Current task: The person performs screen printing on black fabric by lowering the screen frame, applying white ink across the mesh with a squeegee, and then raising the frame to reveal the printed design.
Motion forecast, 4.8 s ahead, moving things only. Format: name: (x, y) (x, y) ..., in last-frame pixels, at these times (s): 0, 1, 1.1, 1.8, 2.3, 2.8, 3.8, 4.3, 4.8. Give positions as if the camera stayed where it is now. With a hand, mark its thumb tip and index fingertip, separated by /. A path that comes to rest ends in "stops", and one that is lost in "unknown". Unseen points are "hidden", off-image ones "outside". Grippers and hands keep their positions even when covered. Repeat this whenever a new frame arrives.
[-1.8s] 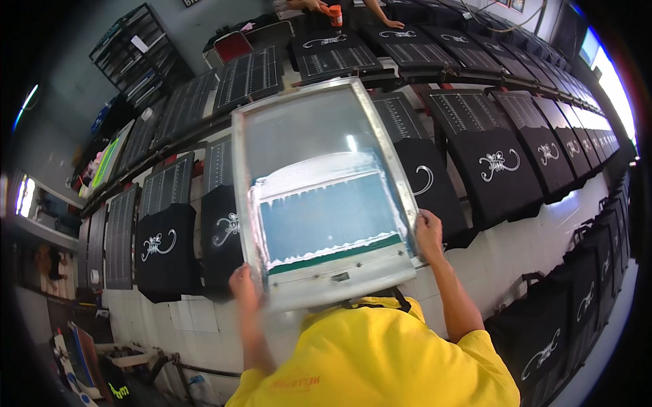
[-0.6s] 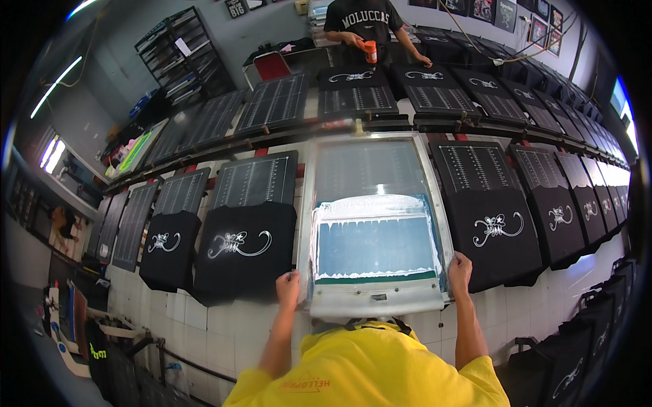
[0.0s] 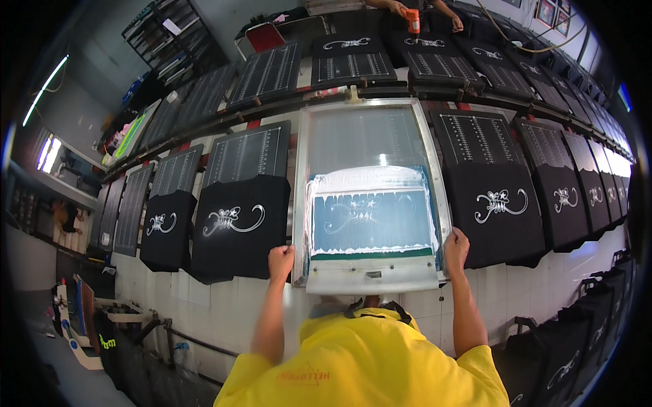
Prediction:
metal squeegee with green blade: (373, 273) (371, 265) (374, 257) (372, 275) (368, 207) (367, 176) (372, 275) stops
left hand: (293, 245)/(289, 254) (316, 274)/(320, 265) (316, 265)/(320, 259) (315, 281)/(320, 271) (316, 213)/(321, 205) (307, 186)/(312, 181) (320, 285)/(312, 260) (288, 250)/(285, 260) (279, 252)/(283, 256)
right hand: (454, 233)/(452, 228) (429, 271)/(424, 252) (429, 260)/(427, 248) (428, 276)/(426, 269) (424, 212)/(422, 202) (427, 180)/(424, 173) (429, 269)/(436, 252) (451, 243)/(450, 235) (456, 244)/(454, 236)

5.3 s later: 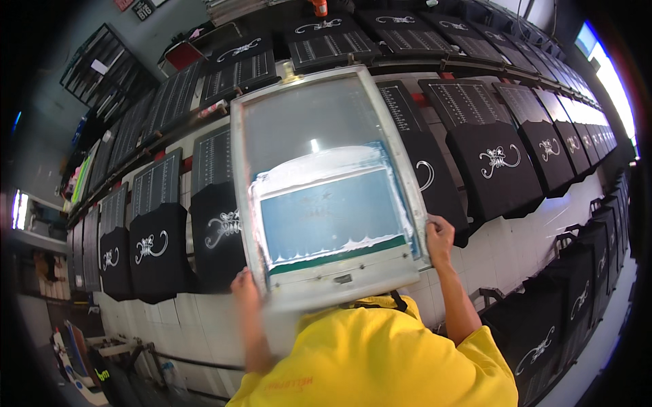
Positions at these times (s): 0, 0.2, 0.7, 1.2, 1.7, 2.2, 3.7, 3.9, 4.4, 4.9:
aluminum screen printing frame: (323, 181) (367, 180) (380, 167) (377, 164) (376, 163) (377, 163) (375, 163) (375, 164) (377, 164) (381, 164)
metal squeegee with green blade: (342, 277) (386, 272) (403, 252) (403, 245) (402, 248) (404, 245) (384, 175) (373, 157) (406, 228) (408, 230)
left hand: (246, 268)/(252, 271) (287, 264)/(292, 272) (310, 250)/(310, 252) (312, 243)/(311, 246) (313, 245)/(310, 250) (311, 240)/(307, 248) (403, 259)/(408, 270) (401, 258)/(406, 269) (402, 259)/(408, 270) (363, 252)/(361, 236)
right hand: (428, 223)/(426, 216) (463, 219)/(460, 213) (471, 203)/(467, 199) (470, 195)/(467, 191) (466, 197)/(464, 192) (465, 195)/(466, 188) (407, 178)/(403, 168) (404, 162)/(398, 149) (429, 230)/(428, 222) (432, 229)/(423, 215)

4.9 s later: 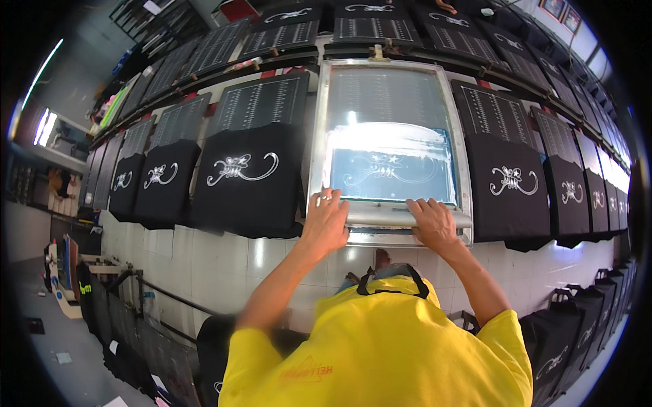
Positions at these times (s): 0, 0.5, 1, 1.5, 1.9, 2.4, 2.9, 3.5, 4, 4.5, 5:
aluminum screen printing frame: (388, 146) (388, 146) (388, 146) (388, 146) (388, 146) (388, 146) (388, 146) (384, 149) (390, 151) (442, 151) (502, 168)
metal squeegee with green blade: (392, 216) (396, 213) (393, 229) (390, 178) (390, 144) (393, 196) (387, 235) (385, 235) (382, 233) (440, 238) (502, 241)
left hand: (342, 223)/(344, 207) (337, 217)/(340, 210) (331, 231)/(338, 219) (333, 176)/(339, 169) (330, 148)/(336, 143) (329, 201)/(336, 189) (330, 245)/(338, 227) (301, 208)/(300, 209) (294, 203)/(293, 206) (350, 210)/(349, 213) (443, 218)/(437, 217)
right hand: (419, 224)/(413, 206) (455, 223)/(451, 209) (449, 239)/(445, 226) (446, 192)/(443, 180) (446, 152)/(442, 146) (452, 208)/(451, 199) (429, 258)/(438, 230) (468, 215)/(469, 207) (469, 209)/(468, 202) (512, 212)/(510, 206) (549, 222)/(548, 215)

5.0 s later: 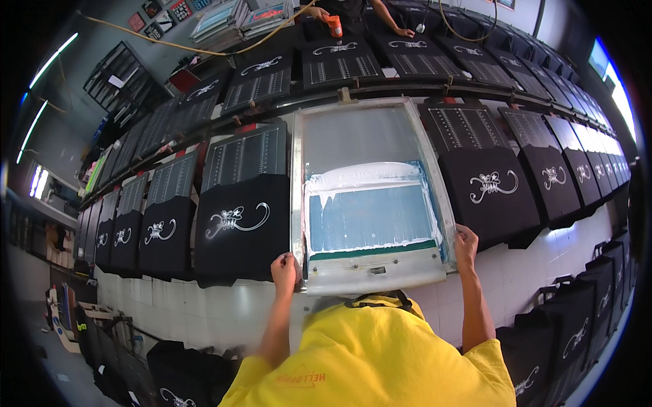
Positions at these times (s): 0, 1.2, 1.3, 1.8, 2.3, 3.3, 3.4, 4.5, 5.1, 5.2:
metal squeegee with green blade: (376, 269) (377, 261) (377, 261) (379, 258) (377, 246) (377, 246) (376, 242) (376, 227) (379, 262) (380, 261)
left hand: (289, 255)/(291, 254) (295, 247)/(293, 250) (296, 247)/(294, 252) (311, 260)/(303, 249) (325, 260)/(328, 250) (323, 250)/(327, 243) (322, 247)/(327, 239) (315, 238)/(322, 226) (331, 285)/(332, 263) (333, 283)/(329, 259)
right hand: (457, 233)/(455, 224) (454, 224)/(451, 217) (452, 226)/(450, 219) (442, 237)/(446, 221) (436, 249)/(426, 233) (432, 243)/(428, 232) (432, 240)/(428, 228) (433, 223)/(432, 215) (422, 277)/(426, 250) (428, 267)/(432, 243)

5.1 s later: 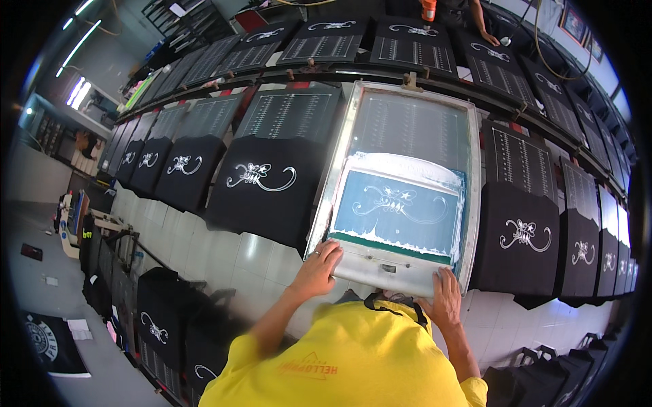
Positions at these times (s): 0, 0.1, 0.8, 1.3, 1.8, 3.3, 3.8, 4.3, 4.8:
aluminum screen printing frame: (402, 181) (402, 181) (403, 182) (415, 189) (491, 214) (518, 212) stops
metal squeegee with green blade: (387, 268) (388, 267) (382, 268) (388, 270) (464, 295) (499, 287) (502, 288) (516, 288) (522, 268)
left hand: (332, 272)/(341, 252) (334, 271)/(339, 247) (310, 224)/(307, 229) (310, 223)/(310, 228) (398, 253)/(394, 255) (449, 254)/(441, 260) (456, 254)/(445, 257) (477, 304)/(489, 283) (485, 269)/(490, 260)
right hand: (422, 299)/(436, 275) (432, 292)/(445, 271) (472, 257)/(472, 250) (480, 261)/(481, 255) (533, 281)/(534, 274) (553, 271)/(553, 266) (555, 269)/(554, 266) (541, 310)/(546, 290) (554, 280)/(556, 274)

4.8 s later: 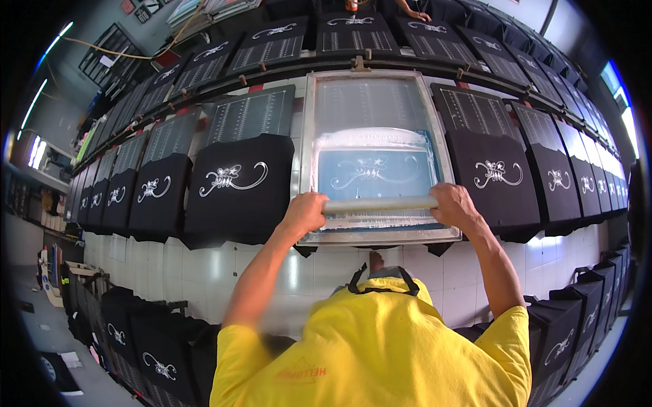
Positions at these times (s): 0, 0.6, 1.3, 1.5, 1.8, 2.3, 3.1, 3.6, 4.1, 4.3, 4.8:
aluminum screen printing frame: (373, 153) (373, 153) (373, 153) (373, 153) (373, 153) (373, 153) (375, 151) (374, 154) (431, 155) (468, 165) (486, 159)
metal squeegee with green blade: (379, 205) (383, 229) (374, 152) (372, 139) (379, 160) (380, 230) (375, 236) (375, 236) (435, 238) (474, 243) (493, 230)
left hand: (317, 214)/(325, 204) (322, 235)/(329, 224) (319, 156)/(325, 150) (316, 146)/(324, 141) (316, 167)/(324, 157) (320, 242)/(328, 225) (292, 211)/(290, 218) (286, 203)/(287, 214) (342, 207)/(343, 221) (397, 213)/(392, 224) (433, 201)/(426, 212)
right hand: (436, 209)/(436, 200) (437, 233)/(434, 222) (425, 154)/(423, 149) (428, 140)/(422, 135) (437, 166)/(435, 159) (426, 246)/(428, 223) (454, 205)/(455, 199) (453, 203)/(451, 199) (499, 208)/(497, 202) (525, 215)/(523, 209) (536, 206)/(534, 202)

